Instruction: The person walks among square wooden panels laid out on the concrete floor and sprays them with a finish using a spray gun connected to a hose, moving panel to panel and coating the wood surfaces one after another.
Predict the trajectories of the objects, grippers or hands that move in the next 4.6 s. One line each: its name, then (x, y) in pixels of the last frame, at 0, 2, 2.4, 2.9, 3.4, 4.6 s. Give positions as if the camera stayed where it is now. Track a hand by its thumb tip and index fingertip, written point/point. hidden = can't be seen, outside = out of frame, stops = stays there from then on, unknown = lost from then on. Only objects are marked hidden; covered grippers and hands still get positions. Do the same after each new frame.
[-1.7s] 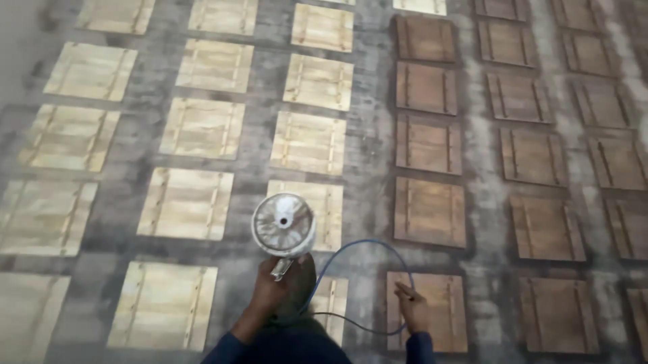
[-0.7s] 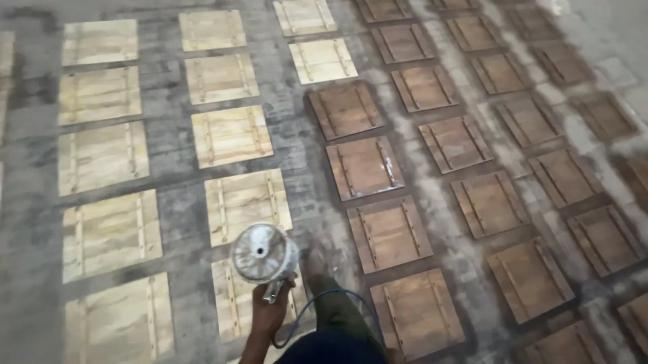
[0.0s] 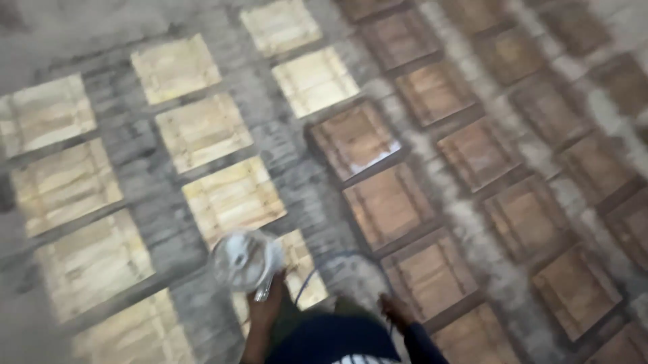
spray gun with white cup: (250, 265) (251, 117) (256, 155) (234, 158) (276, 161) (320, 133)
blue air hose: (354, 255) (294, 155) (290, 166) (289, 144) (313, 200) (340, 182)
left hand: (278, 280)/(279, 272) (260, 128)/(257, 128) (263, 169)/(261, 168) (249, 163)/(244, 152) (268, 169)/(267, 162) (314, 145)/(313, 133)
right hand: (384, 296)/(380, 300) (307, 198)/(309, 205) (290, 168)/(283, 169) (255, 172)/(252, 166) (322, 211)/(323, 221) (341, 221)/(342, 228)

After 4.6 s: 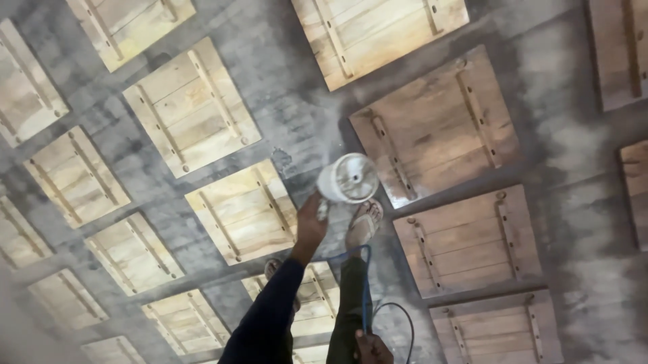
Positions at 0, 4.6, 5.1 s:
spray gun with white cup: (343, 183) outside outside
blue air hose: (367, 283) outside outside
left hand: (328, 210)/(326, 190) outside outside

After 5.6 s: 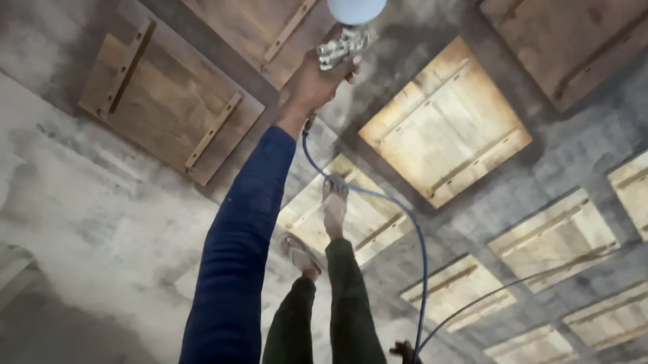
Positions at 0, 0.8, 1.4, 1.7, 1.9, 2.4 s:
spray gun with white cup: (350, 22) (313, 33) (349, 68) outside outside (386, 45)
blue air hose: (419, 238) (352, 267) (330, 267) (362, 263) (372, 266) (349, 273)
left hand: (360, 58)/(354, 54) (289, 91)/(283, 60) (309, 103)/(315, 75) (370, 61)/(372, 23) (390, 51)/(393, 16) (347, 91)/(347, 56)
right hand: (407, 348)/(399, 350) (357, 333)/(353, 329) (330, 328)/(322, 327) (325, 329)/(320, 323) stops

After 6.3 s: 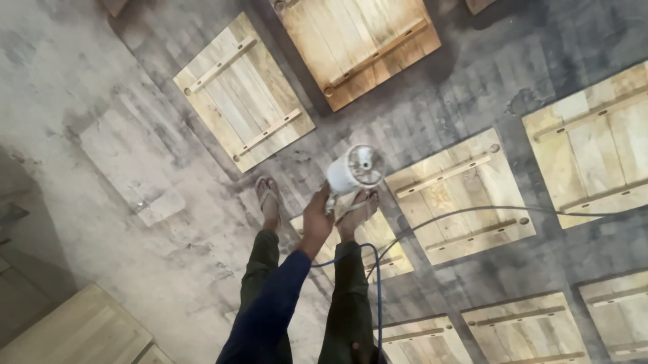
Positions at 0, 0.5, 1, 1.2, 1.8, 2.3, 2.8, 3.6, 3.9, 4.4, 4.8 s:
spray gun with white cup: (350, 175) (436, 155) (283, 176) (244, 141) (200, 86) (183, 58) (196, 60) (237, 53) (235, 39) (256, 33) (266, 19)
blue air hose: (379, 278) (407, 270) (366, 272) (353, 258) (290, 250) (237, 204) (241, 199) (240, 192) (244, 182) (250, 178) (255, 173)
left hand: (329, 209)/(327, 184) (395, 180)/(403, 144) (285, 206)/(281, 196) (256, 176)/(250, 166) (206, 123)/(198, 109) (194, 93)/(192, 88) (208, 92)/(208, 95) (233, 93)/(235, 81) (229, 70)/(224, 59) (243, 65)/(240, 54) (255, 56)/(251, 37)

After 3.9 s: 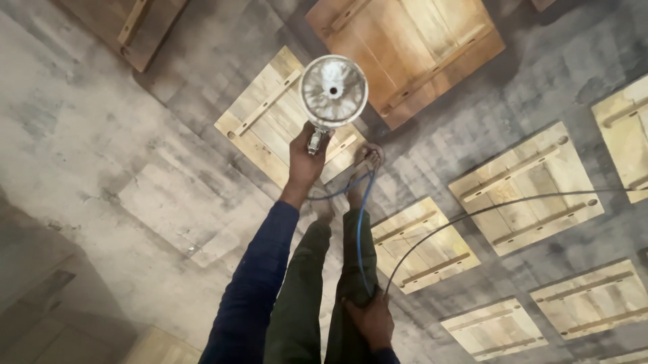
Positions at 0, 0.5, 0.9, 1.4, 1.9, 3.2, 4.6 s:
spray gun with white cup: (331, 100) (353, 90) (365, 76) (388, 61) (399, 46) (326, 64) (431, 71)
blue air hose: (359, 241) (365, 236) (372, 232) (380, 227) (387, 225) (370, 240) (391, 225)
left hand: (329, 134)/(321, 122) (343, 126)/(337, 114) (357, 116)/(350, 97) (376, 101)/(369, 82) (388, 92)/(382, 77) (323, 115)/(320, 96) (405, 122)/(392, 90)
right hand: (343, 300)/(378, 286) (347, 297)/(381, 283) (349, 295)/(384, 280) (354, 292)/(388, 278) (356, 290)/(388, 278) (357, 288)/(388, 275) (364, 287)/(394, 276)

